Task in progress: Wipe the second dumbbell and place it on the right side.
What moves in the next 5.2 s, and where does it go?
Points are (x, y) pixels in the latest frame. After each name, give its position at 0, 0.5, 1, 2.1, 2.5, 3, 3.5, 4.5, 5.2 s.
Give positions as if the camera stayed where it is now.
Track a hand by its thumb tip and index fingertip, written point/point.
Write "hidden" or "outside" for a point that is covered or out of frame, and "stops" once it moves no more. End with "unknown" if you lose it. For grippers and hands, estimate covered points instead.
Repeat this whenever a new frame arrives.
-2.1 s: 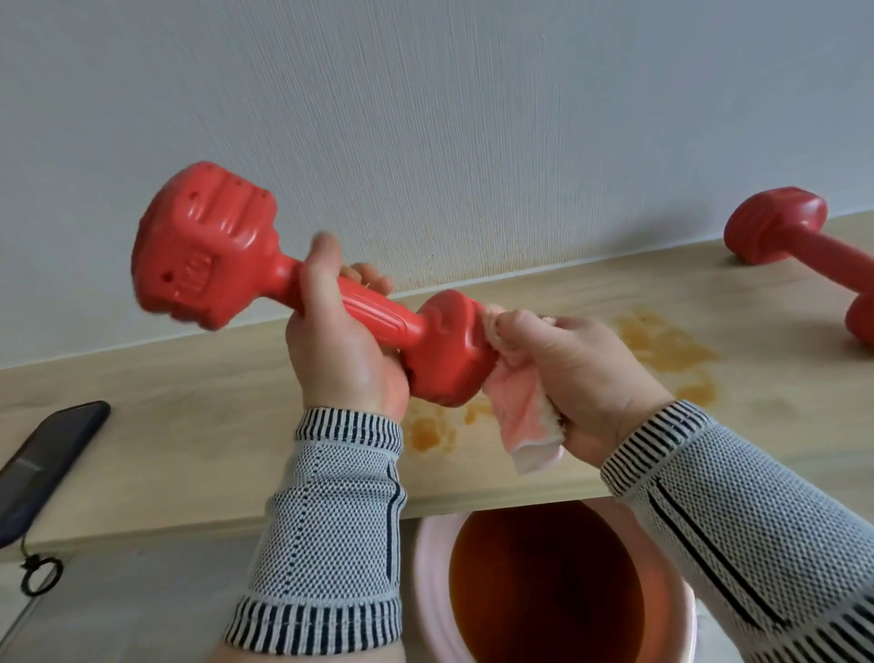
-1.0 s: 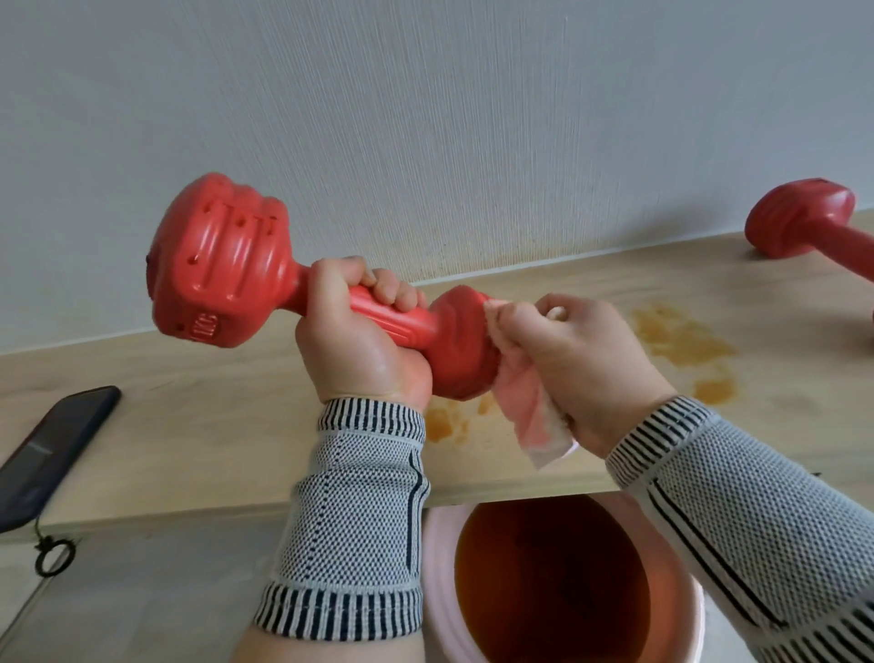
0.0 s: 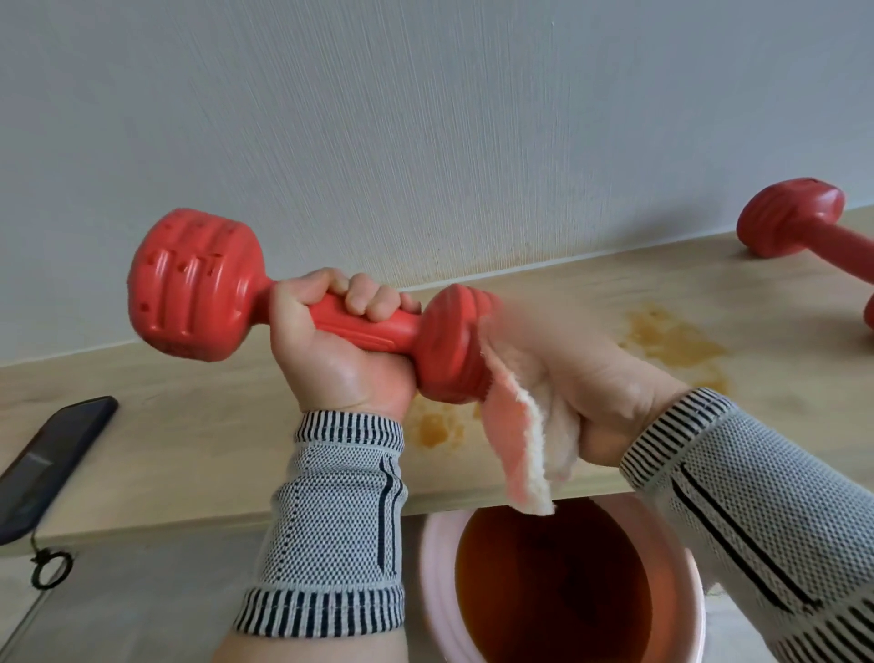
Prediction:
red dumbbell: (332, 316) (340, 326) (344, 299) (340, 326) (345, 323) (345, 312) (335, 331) (337, 320) (343, 321)
pink and white cloth: (526, 413) (491, 413) (527, 398) (502, 411) (520, 406) (514, 403) (514, 398) (530, 329) (507, 350)
left hand: (321, 255)/(352, 284) (333, 256)/(349, 296) (360, 237)/(362, 271) (350, 267)/(348, 288) (357, 267)/(352, 291) (368, 257)/(363, 282) (347, 277)/(340, 303) (349, 265)/(354, 283) (368, 275)/(369, 296)
right hand: (480, 332)/(489, 369) (448, 360)/(468, 369) (483, 310)/(532, 362) (460, 360)/(487, 373) (471, 329)/(525, 371) (486, 309)/(565, 359) (472, 320)/(508, 367) (517, 259)/(550, 265) (498, 295)/(518, 296)

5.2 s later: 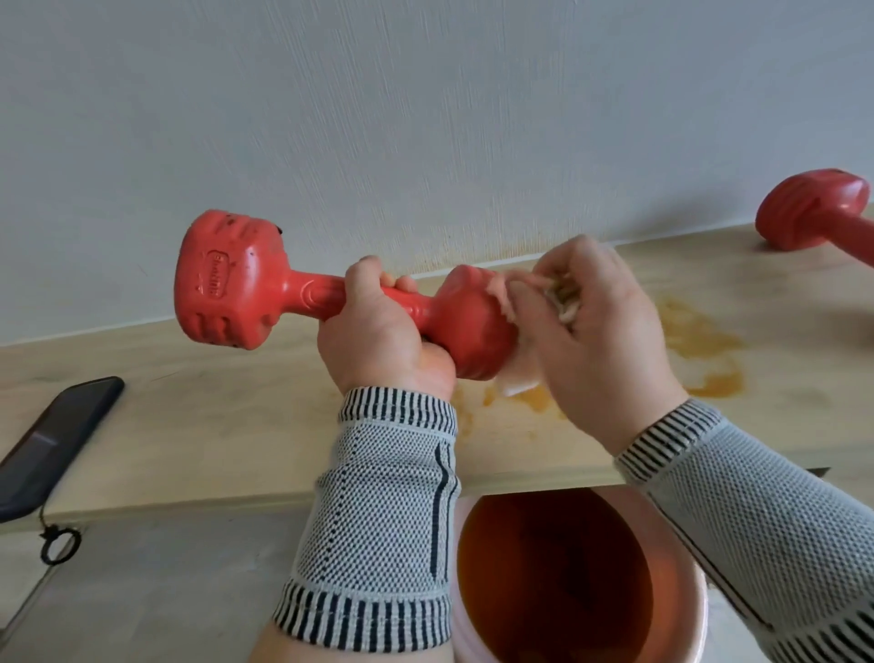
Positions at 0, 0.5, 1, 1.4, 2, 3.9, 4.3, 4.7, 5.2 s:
red dumbbell: (358, 302) (345, 315) (347, 305) (337, 310) (356, 306) (353, 290) (365, 307) (367, 289) (370, 287)
pink and white cloth: (526, 335) (537, 351) (537, 368) (512, 344) (538, 373) (545, 381) (532, 398) (542, 391) (543, 394)
left hand: (383, 256)/(385, 276) (366, 264)/(356, 283) (368, 255)/(387, 284) (361, 264)/(355, 286) (385, 266)/(387, 291) (349, 233)/(391, 264) (379, 256)/(389, 274) (399, 257)/(405, 270) (406, 256)/(408, 273)
right hand: (517, 278)/(538, 279) (507, 279)/(526, 299) (500, 298)/(521, 304) (467, 333)/(472, 329) (493, 309)/(521, 314) (508, 293)/(496, 330) (483, 327)/(515, 304) (508, 292)/(541, 340) (509, 303)/(540, 352)

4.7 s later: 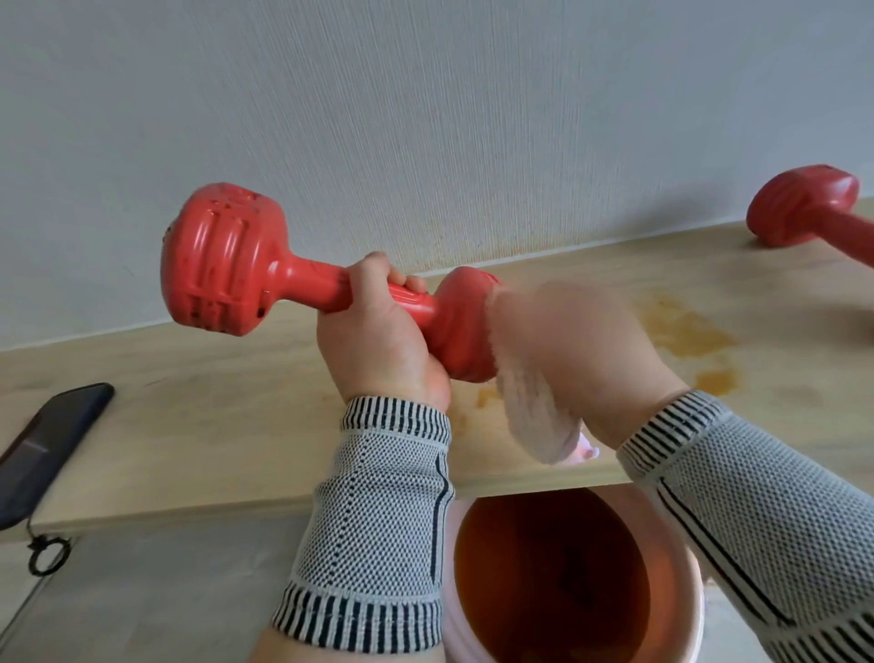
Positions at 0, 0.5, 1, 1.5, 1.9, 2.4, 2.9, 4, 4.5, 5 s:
red dumbbell: (355, 293) (357, 290) (351, 305) (337, 311) (362, 310) (374, 314) (382, 299) (382, 295) (359, 305) (417, 287)
pink and white cloth: (533, 392) (533, 396) (518, 399) (558, 347) (557, 348) (478, 300) (473, 303) (507, 330) (461, 284) (567, 262)
left hand: (387, 259)/(393, 272) (394, 259)/(395, 276) (376, 267)/(374, 285) (351, 260)/(346, 285) (375, 271)/(380, 293) (393, 277)/(405, 306) (406, 259)/(421, 285) (428, 260)/(422, 290) (372, 235)/(418, 245) (412, 252)/(440, 243)
right hand: (496, 293)/(531, 342) (497, 305)/(530, 353) (473, 345)/(513, 348) (532, 248)/(549, 283) (507, 265)/(550, 279) (444, 341)/(432, 319) (477, 330)/(466, 299) (464, 303)/(468, 307) (461, 311)/(441, 263) (604, 189)/(521, 217)

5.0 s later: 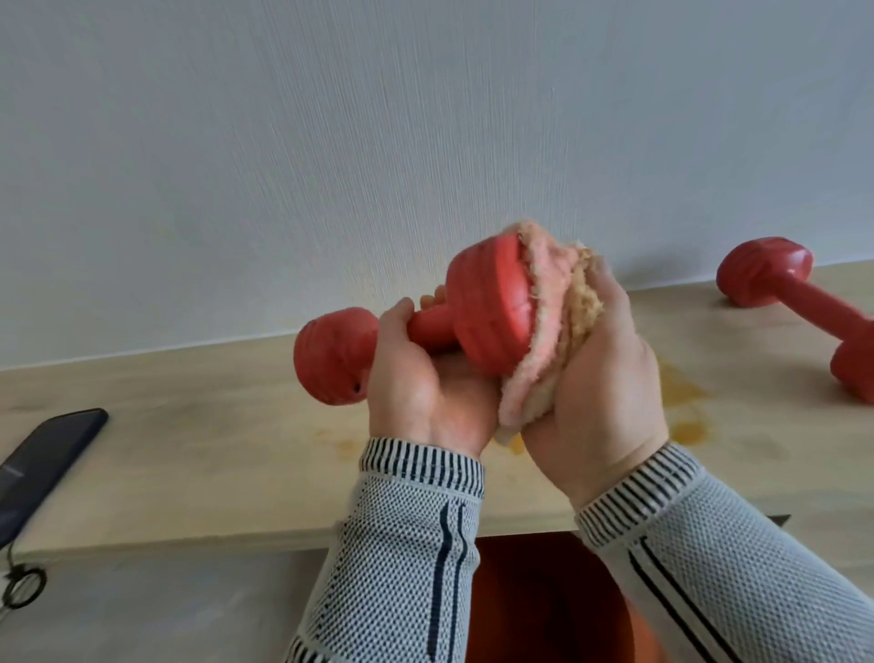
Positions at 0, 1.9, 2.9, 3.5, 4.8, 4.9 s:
red dumbbell: (414, 332) (455, 293) (405, 340) (383, 344) (380, 336) (370, 317)
pink and white cloth: (549, 321) (551, 275) (500, 404) (638, 374) (555, 413) (585, 364)
left hand: (410, 300)/(436, 294) (539, 335)/(550, 322) (447, 285)/(433, 326) (419, 294)/(409, 320) (399, 284)/(398, 307) (384, 286)/(391, 292)
right hand: (580, 261)/(510, 280) (499, 239)/(498, 236) (479, 363)/(468, 379) (605, 302)/(573, 326) (509, 361)/(495, 359) (554, 320)/(535, 314)

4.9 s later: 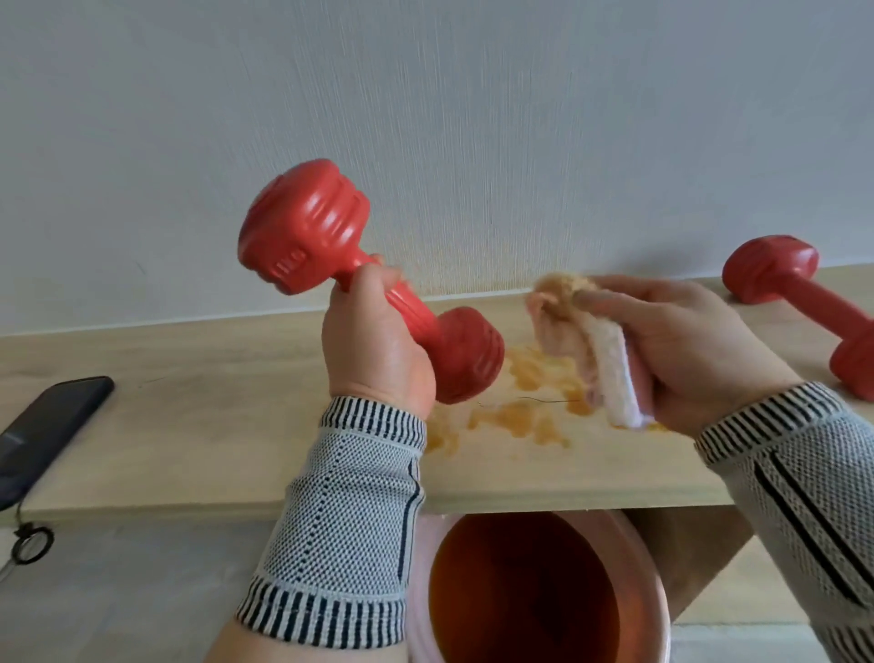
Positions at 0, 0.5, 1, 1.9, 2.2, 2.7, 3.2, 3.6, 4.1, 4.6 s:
red dumbbell: (384, 293) (415, 280) (399, 288) (410, 309) (399, 296) (403, 303) (410, 303) (424, 307) (350, 324) (384, 321)
pink and white cloth: (594, 347) (572, 387) (570, 374) (548, 420) (563, 389) (571, 382) (504, 402) (537, 376) (582, 354) (529, 358)
left hand: (399, 263)/(406, 269) (441, 253)/(432, 250) (426, 243)/(410, 243) (428, 244)/(425, 277) (409, 254)/(406, 265) (441, 255)/(424, 269) (462, 265)/(452, 292) (478, 276)/(472, 302) (346, 260)/(353, 290) (389, 284)/(382, 287)
right hand: (566, 302)/(546, 298) (548, 375)/(509, 369) (539, 329)/(496, 333) (513, 364)/(485, 369) (548, 367)/(530, 364) (537, 354)/(519, 349) (492, 358)/(467, 347) (516, 320)/(491, 305) (566, 320)/(543, 306) (515, 301)/(503, 277)

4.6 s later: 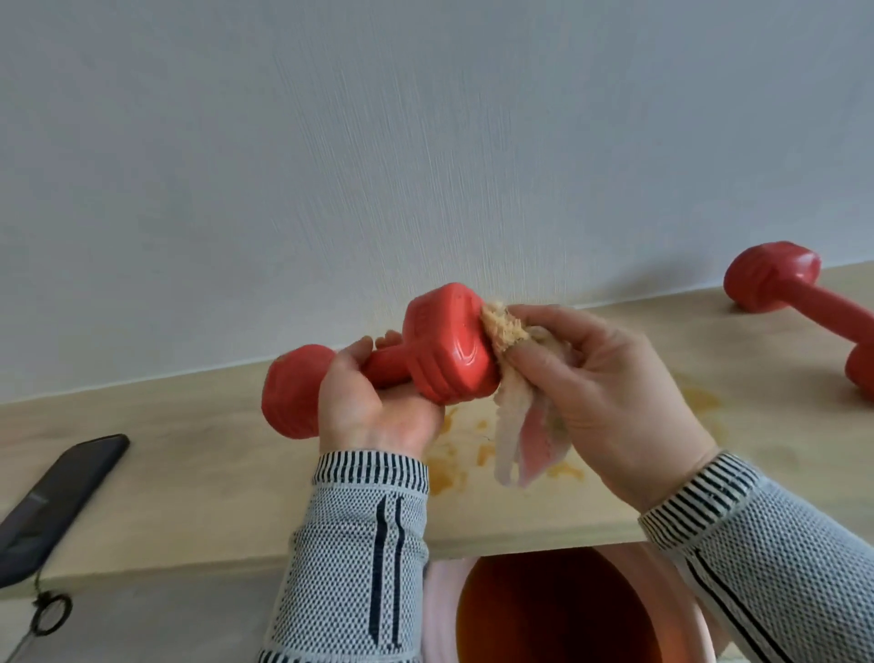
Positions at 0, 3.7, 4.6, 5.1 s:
red dumbbell: (382, 365) (375, 374) (394, 369) (368, 340)
pink and white cloth: (526, 396) (500, 411) (531, 385) (534, 396)
left hand: (385, 329)/(379, 332) (374, 347)/(388, 351) (407, 322)/(412, 324) (390, 292)/(371, 306)
right hand: (506, 340)/(492, 317) (474, 365)/(449, 347) (509, 314)/(510, 320) (543, 361)/(501, 361)

